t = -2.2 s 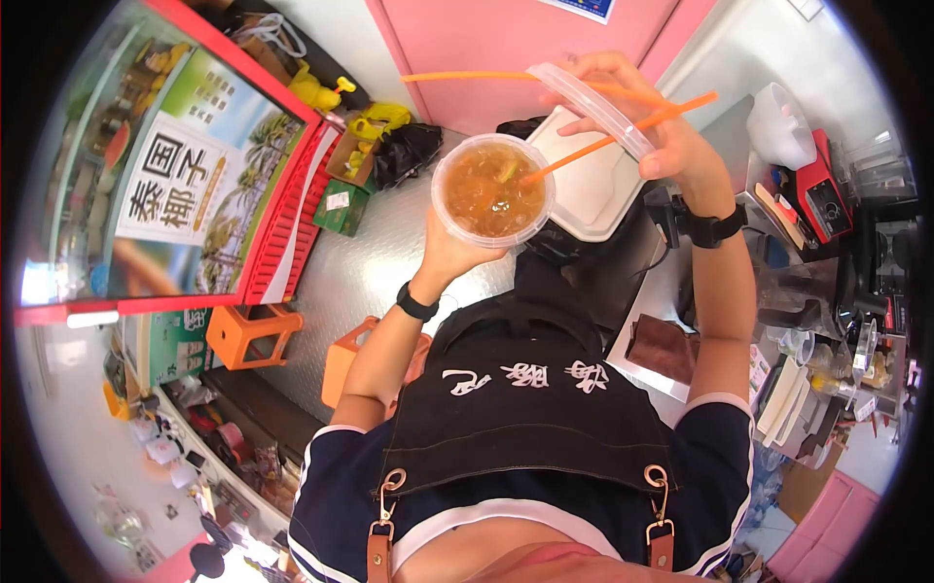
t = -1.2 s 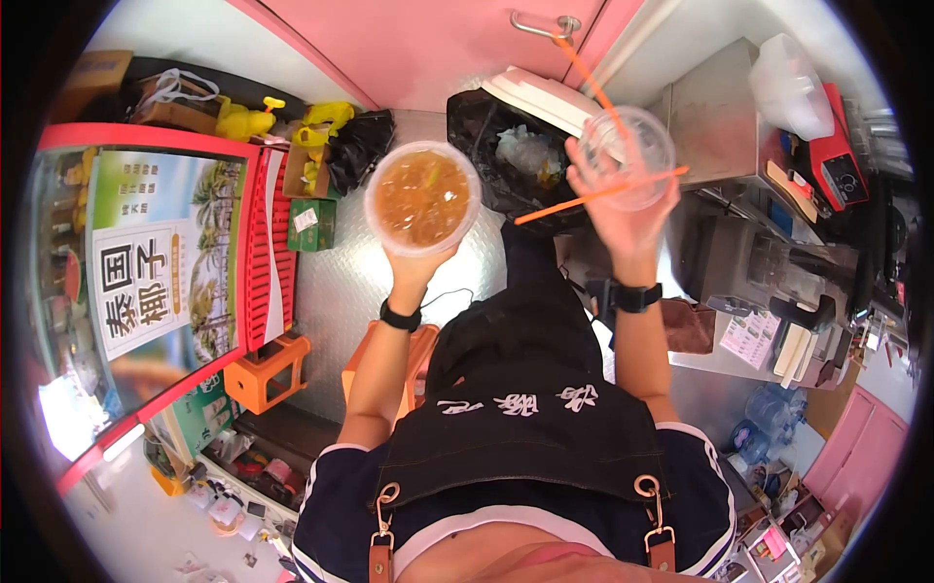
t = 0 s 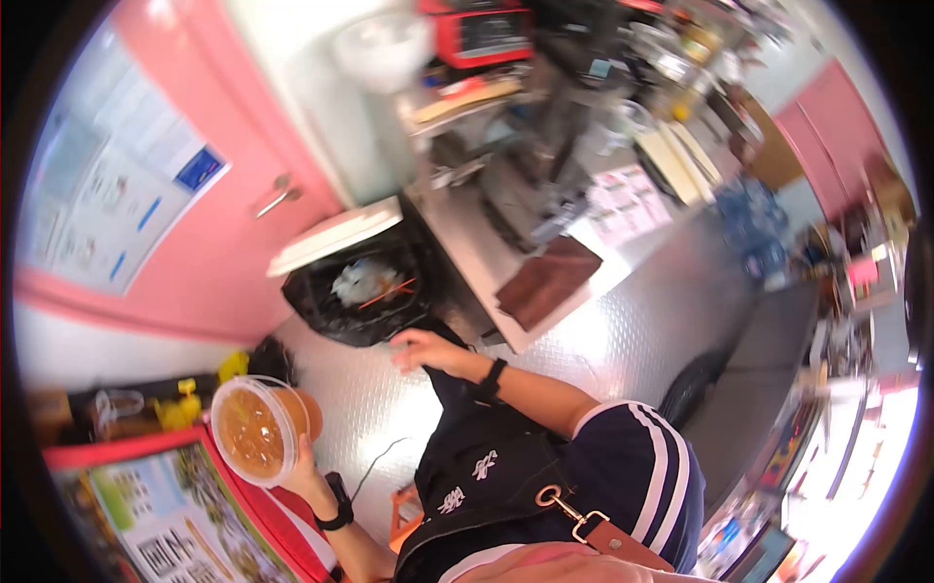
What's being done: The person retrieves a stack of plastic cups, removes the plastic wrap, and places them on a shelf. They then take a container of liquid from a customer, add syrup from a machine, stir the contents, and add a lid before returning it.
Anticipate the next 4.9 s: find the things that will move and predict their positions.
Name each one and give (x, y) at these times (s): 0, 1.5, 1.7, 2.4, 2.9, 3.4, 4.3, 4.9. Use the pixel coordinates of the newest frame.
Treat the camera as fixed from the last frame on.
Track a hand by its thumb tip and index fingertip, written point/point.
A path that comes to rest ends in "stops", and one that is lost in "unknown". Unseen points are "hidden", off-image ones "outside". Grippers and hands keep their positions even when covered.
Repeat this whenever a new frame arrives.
clear plastic tub of fruit tea: (263, 429) (593, 337) (604, 304) (604, 293) (602, 284) (598, 292) (735, 174) (743, 122)
left hand: (300, 434)/(260, 431) (625, 349)/(588, 348) (634, 308)/(594, 315) (634, 295)/(595, 304) (632, 285)/(593, 292) (632, 298)/(592, 302) (745, 188)/(731, 176) (753, 136)/(737, 117)
right hand: (408, 362)/(395, 346) (640, 223)/(634, 210) (635, 232)/(627, 216) (638, 224)/(631, 212) (636, 223)/(629, 208) (635, 225)/(631, 208) (769, 230)/(766, 225) (777, 146)/(775, 142)

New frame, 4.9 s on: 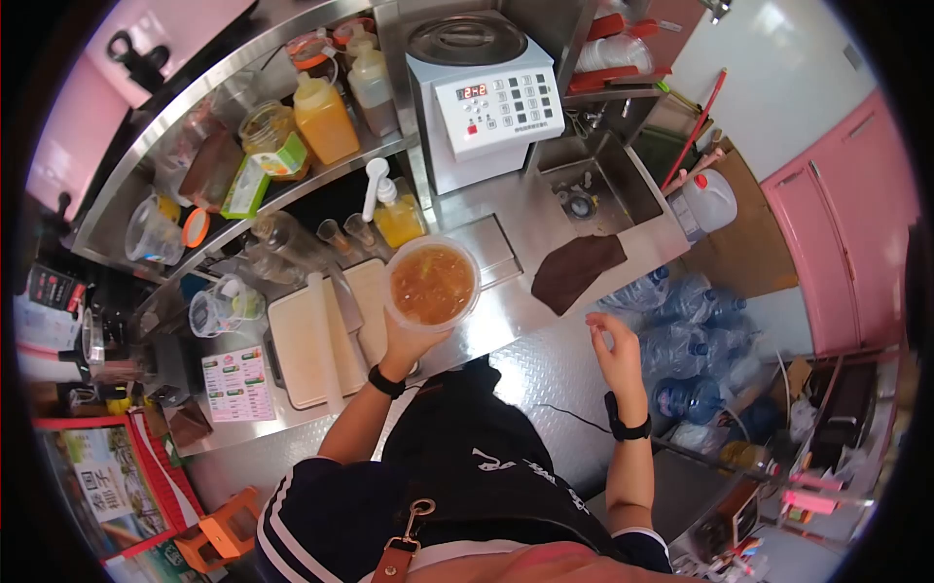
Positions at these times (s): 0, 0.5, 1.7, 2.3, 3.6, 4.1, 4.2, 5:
clear plastic tub of fruit tea: (432, 286) (510, 164) (516, 151) (504, 181) (199, 397) (197, 399) (198, 400) (180, 417)
long metal stirring spoon: hidden hidden hidden hidden (237, 245) (229, 286) (223, 299) (181, 405)
left hand: (454, 323)/(417, 275) (523, 217)/(490, 185) (522, 179)/(499, 162) (529, 233)/(482, 210) (252, 409)/(230, 391) (248, 412)/(227, 385) (248, 417)/(226, 388) (199, 407)/(224, 401)
right hand: (596, 329)/(594, 317) (591, 155)/(584, 141) (587, 141)/(590, 114) (579, 232)/(572, 217) (239, 234)/(246, 238) (221, 261)/(227, 261) (211, 276)/(221, 274) (185, 409)/(185, 405)

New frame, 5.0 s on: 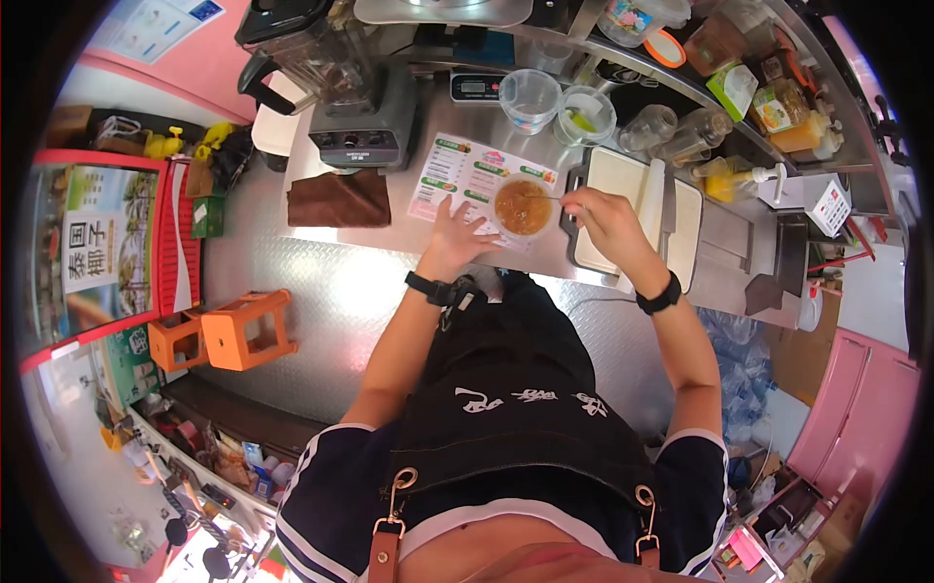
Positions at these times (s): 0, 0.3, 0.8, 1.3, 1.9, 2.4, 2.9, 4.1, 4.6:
long metal stirring spoon: (555, 198) (560, 204) (548, 206) (566, 205) (555, 198) (573, 205) (567, 195) (549, 196) (560, 215)
left hand: (447, 193)/(469, 202) (464, 195)/(491, 200) unknown
right hand: (571, 210)/(568, 203) (595, 185)/(583, 196) (559, 215)/(560, 210) (618, 191)/(603, 203) (576, 184)/(570, 192) (616, 205)/(609, 211) (598, 172)/(585, 185) (576, 193)/(576, 196) (596, 194)/(584, 210)

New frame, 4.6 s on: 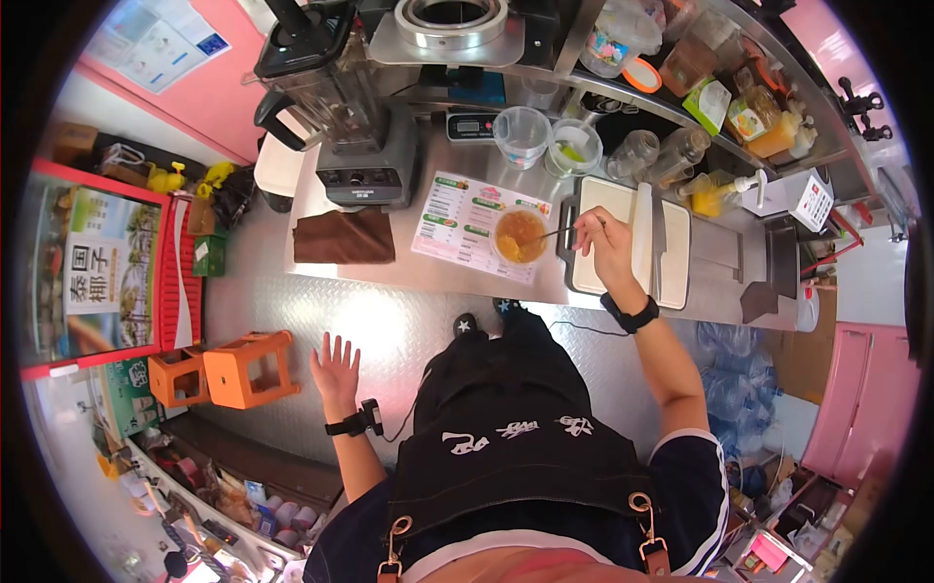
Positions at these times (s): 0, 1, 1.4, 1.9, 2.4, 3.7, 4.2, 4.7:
long metal stirring spoon: (556, 232) (540, 218) (531, 207) (562, 210) (578, 214) (613, 223) stops
left hand: (312, 348)/(327, 331) (364, 407)/(369, 383) (480, 482)/(474, 458) (509, 494)/(501, 472) (496, 466)/(489, 442) (483, 241)/(490, 245) (479, 247)/(489, 253) (469, 252)/(453, 246)
right hand: (587, 209)/(578, 225) (552, 209)/(554, 214) (559, 193)/(558, 198) (614, 211)/(608, 214) (644, 209)/(632, 214) (546, 219)/(540, 209) (539, 203)/(529, 204) (536, 224)/(527, 223)

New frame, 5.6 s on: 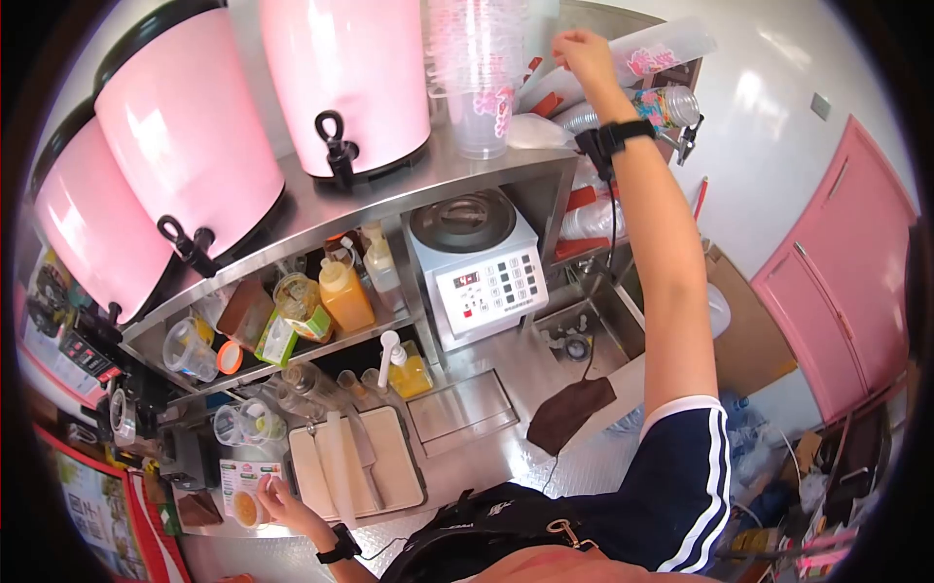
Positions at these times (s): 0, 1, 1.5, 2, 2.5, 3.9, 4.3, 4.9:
clear round plastic lid: hidden hidden hidden hidden hidden outside (248, 574) (238, 505)
left hand: (270, 484)/(266, 480) (280, 519)/(278, 514) (284, 533)/(282, 528) (289, 538)/(287, 532) (290, 530)/(287, 525) outside (280, 580)/(225, 560) (263, 522)/(223, 492)
right hand: (550, 45)/(548, 42) (509, 42)/(507, 38) (509, 52)/(506, 50) (511, 44)/(509, 43) (506, 51)/(502, 46) outside (376, 565)/(372, 557) (237, 488)/(230, 480)

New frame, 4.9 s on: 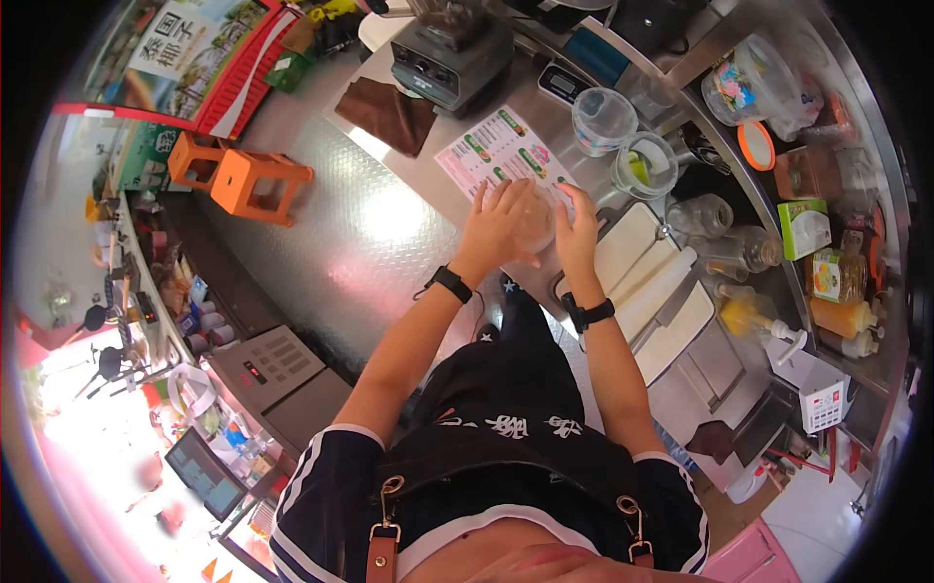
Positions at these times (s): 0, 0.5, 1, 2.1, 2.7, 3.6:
clear plastic tub of fruit tea: (531, 223) (520, 221) (526, 221) (404, 282) (174, 418) (149, 458)
clear round plastic lid: (531, 217) (520, 210) (524, 210) (381, 293) (161, 433) (138, 460)
left hand: (533, 265)/(531, 182) (527, 209)/(518, 178) (511, 200)/(504, 178) (384, 293)/(369, 298) (161, 431)/(166, 438) (140, 468)/(143, 474)
right hand: (561, 204)/(563, 186) (532, 193)/(528, 177) (535, 194)/(544, 172) (455, 259)/(444, 227) (143, 385)/(142, 385) (145, 405)/(142, 404)

